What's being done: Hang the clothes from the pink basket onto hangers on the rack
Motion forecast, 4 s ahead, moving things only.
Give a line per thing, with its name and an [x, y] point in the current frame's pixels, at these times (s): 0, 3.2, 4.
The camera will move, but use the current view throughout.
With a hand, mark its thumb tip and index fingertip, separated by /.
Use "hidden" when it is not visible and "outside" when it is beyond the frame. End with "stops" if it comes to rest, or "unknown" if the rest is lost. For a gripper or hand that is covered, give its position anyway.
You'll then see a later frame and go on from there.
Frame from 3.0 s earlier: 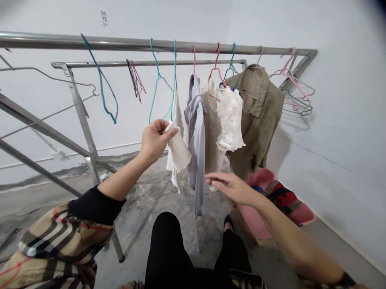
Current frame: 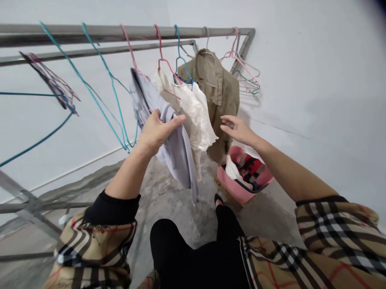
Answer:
lavender shirt: [168, 136] [239, 168] [239, 168]
cream lace top: [189, 116] [183, 117] [181, 138]
left hand: [183, 116]/[172, 113] [206, 128]/[193, 105] [176, 91]/[168, 102]
right hand: [221, 127]/[221, 120] [224, 105]/[220, 107] [185, 110]/[178, 113]

